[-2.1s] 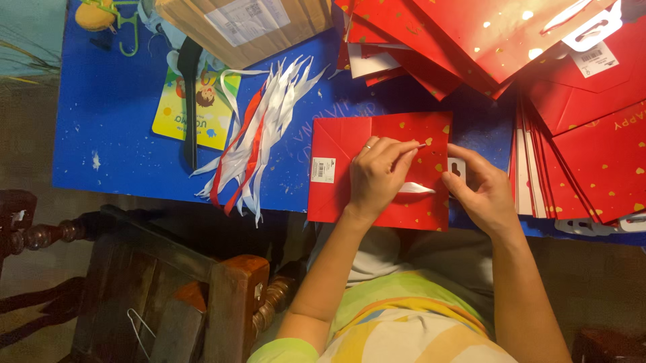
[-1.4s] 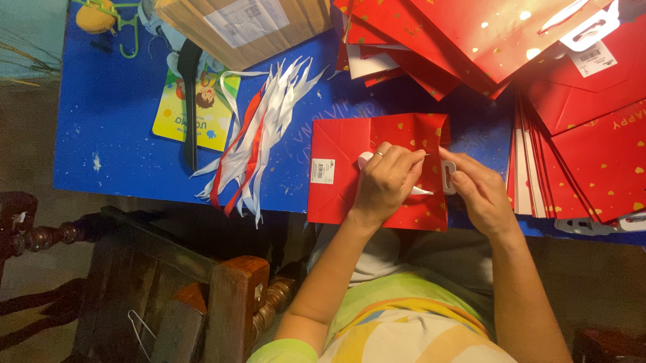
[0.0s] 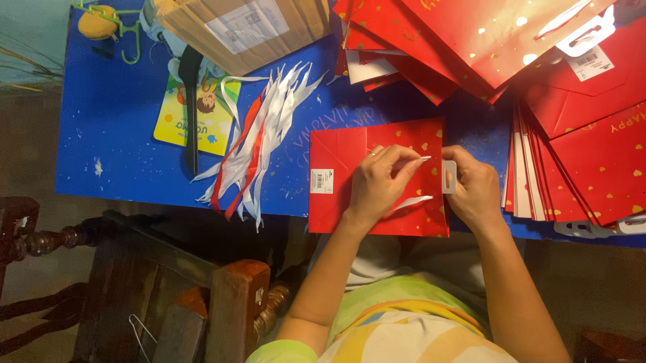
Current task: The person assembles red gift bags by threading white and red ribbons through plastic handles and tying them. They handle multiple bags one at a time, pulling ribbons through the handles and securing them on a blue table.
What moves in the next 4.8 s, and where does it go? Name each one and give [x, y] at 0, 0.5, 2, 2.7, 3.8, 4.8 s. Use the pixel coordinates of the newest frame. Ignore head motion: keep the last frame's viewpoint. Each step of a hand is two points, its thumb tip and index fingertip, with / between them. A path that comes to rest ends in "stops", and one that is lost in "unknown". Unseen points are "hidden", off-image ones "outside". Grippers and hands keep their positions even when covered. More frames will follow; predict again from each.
white ribbon: [404, 203] [400, 204] [391, 212] [390, 215] [401, 207] [404, 207]
left hand: [420, 161]/[414, 157] [417, 159]/[407, 166] [417, 160]/[403, 168] [413, 159]/[402, 168] [404, 168]/[408, 168] [421, 158]/[418, 152]
right hand: [435, 164]/[437, 154] [432, 165]/[438, 155] [430, 159]/[435, 150] [437, 161]/[432, 153] [439, 149]/[439, 151] [441, 149]/[442, 149]

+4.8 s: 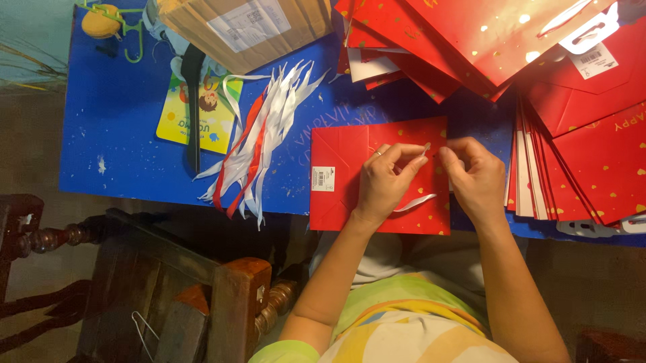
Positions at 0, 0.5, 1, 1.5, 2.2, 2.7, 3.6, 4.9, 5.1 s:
red gift bag with gold hearts: [380, 176] [379, 176] [379, 176] [379, 176] [380, 176] [382, 178] [393, 178] stops
white ribbon: [406, 206] [412, 204] [408, 207] [407, 207] [425, 160] [422, 160] [423, 175] [489, 154] [492, 154]
left hand: [423, 157]/[420, 151] [424, 163]/[425, 157] [429, 160]/[421, 160] [430, 162]/[425, 156] [425, 164]/[424, 149] [404, 162]/[407, 134] [408, 170]/[417, 147] [448, 176]/[443, 160] [468, 199]/[447, 156]
right hand: [443, 148]/[444, 148] [444, 155]/[444, 142] [469, 168]/[444, 156] [441, 160]/[439, 150] [495, 141]/[489, 141] [501, 141]/[495, 140] [551, 149]/[541, 147] [571, 161]/[564, 149] [567, 161]/[561, 152]

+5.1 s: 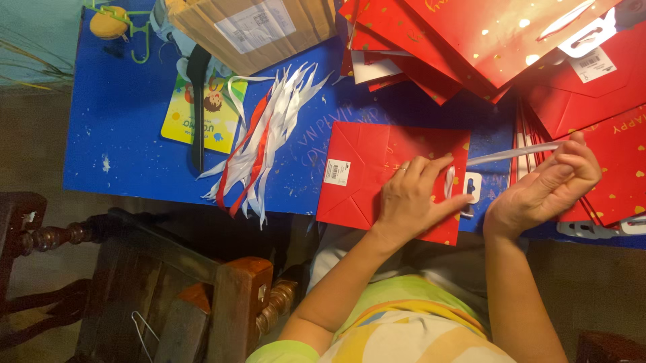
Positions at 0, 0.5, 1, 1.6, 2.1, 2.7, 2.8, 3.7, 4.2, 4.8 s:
red gift bag with gold hearts: [394, 182] [394, 181] [386, 175] [386, 175] [391, 177] [382, 179] [390, 172] [397, 172] [404, 168] [405, 172]
white ribbon: [493, 156] [491, 147] [462, 158] hidden hidden hidden hidden hidden hidden hidden
bunch of white and red ribbons: [266, 137] [266, 137] [266, 137] [266, 137] [266, 137] [266, 137] [266, 137] [266, 137] [273, 134] [321, 147]
red ribbon: [258, 163] [258, 163] [258, 163] [258, 163] [258, 163] [258, 163] [258, 163] [258, 163] [248, 198] [293, 197]
red ribbon: [250, 128] [250, 128] [250, 128] [250, 128] [250, 128] [250, 128] [250, 128] [250, 128] [252, 131] [298, 157]
left hand: [469, 201]/[448, 158] [444, 191]/[443, 155] [431, 185]/[433, 143] [431, 194]/[439, 153] [433, 198]/[443, 160] [456, 204]/[442, 167] [452, 209]/[444, 183] [368, 166]/[374, 159] [304, 134]/[256, 117] [354, 139]/[345, 117]
right hand: [567, 164]/[561, 155] [570, 162]/[557, 159] [448, 181]/[445, 155] [468, 189]/[459, 171] [489, 181]/[460, 169] [460, 199]/[452, 177] [472, 201]/[465, 179] [471, 195]/[457, 185] [470, 193]/[455, 181] [468, 197]/[453, 186]

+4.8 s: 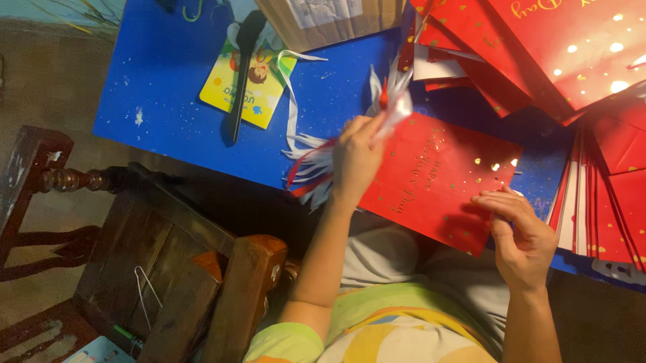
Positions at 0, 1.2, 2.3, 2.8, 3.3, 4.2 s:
red gift bag with gold hearts: [434, 179] [431, 183] [426, 183] [421, 182] stops
bunch of white and red ribbons: [353, 139] [368, 142] stops
red ribbon: [318, 184] [378, 171] [573, 256] [577, 279] [497, 219] [504, 213]
red ribbon: [333, 144] [362, 143] stops
left hand: [387, 137]/[382, 113] [458, 177]/[456, 168] [483, 221]/[470, 182] [462, 212]/[452, 205] [446, 214]/[449, 206] [454, 209]/[451, 206]
right hand: [495, 217]/[482, 203] [484, 200]/[478, 184] outside [603, 269]/[610, 262] [465, 221]/[467, 214] [469, 223]/[477, 219]

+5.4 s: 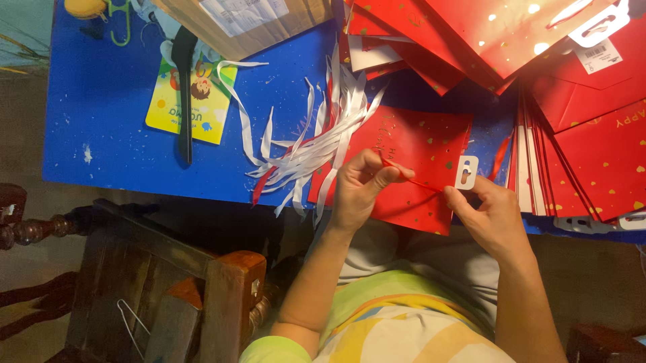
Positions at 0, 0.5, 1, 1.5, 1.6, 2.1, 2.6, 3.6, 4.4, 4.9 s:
red ribbon: [426, 185] [409, 190] [383, 194] [381, 195] [382, 201] [408, 202] [407, 200] [420, 160] [441, 155] [498, 143]
left hand: [392, 171]/[386, 175] [359, 162]/[357, 169] [336, 162]/[338, 172] [348, 161]/[344, 170] [386, 155]/[381, 162] [433, 154]/[425, 154] [431, 153]/[423, 155] [418, 150]/[412, 164] [424, 154]/[433, 145] [426, 157]/[436, 150]
right hand: [448, 190]/[447, 184] [448, 191]/[448, 186] [447, 195]/[448, 188] [445, 192]/[456, 164] [445, 195]/[464, 149] [440, 193]/[454, 147] [454, 167]/[439, 147] [501, 143]/[497, 144] [531, 147]/[529, 145] [598, 160]/[593, 155]

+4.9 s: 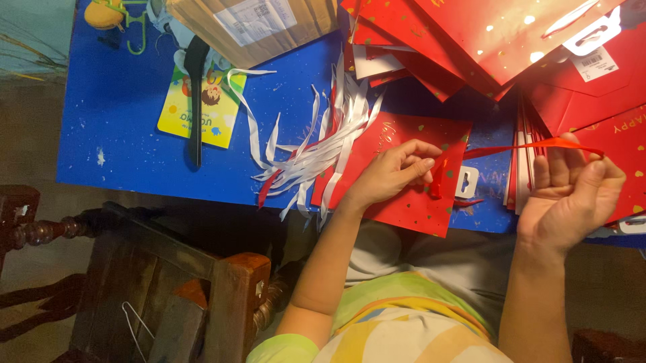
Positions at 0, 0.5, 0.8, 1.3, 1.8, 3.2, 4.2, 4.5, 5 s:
red gift bag with gold hearts: [394, 172] [394, 172] [391, 170] [394, 169] [412, 175] [496, 18] [464, 31] [453, 21] [453, 21]
red ribbon: [500, 149] [515, 161] [466, 172] [440, 186] [469, 228] [549, 3] [538, 24] [537, 39] [537, 39]
red ribbon: [299, 155] [299, 155] [299, 155] [299, 155] [299, 155] [320, 138] [373, 164] [415, 176] [479, 210]
left hand: [429, 163]/[438, 156] [462, 207]/[448, 148] [434, 191]/[434, 150] [429, 200]/[442, 159] [457, 211]/[469, 179] [337, 133]/[332, 118] [399, 161]/[393, 151] [439, 178]/[436, 169] [456, 211]/[455, 205]
right hand: [600, 167]/[595, 162] [606, 176]/[592, 165] [509, 172]/[498, 169] [439, 204]/[430, 197] [472, 184]/[480, 150] outside/[570, 9] [586, 33]/outside [467, 167]/[440, 166] [588, 185]/[577, 183]

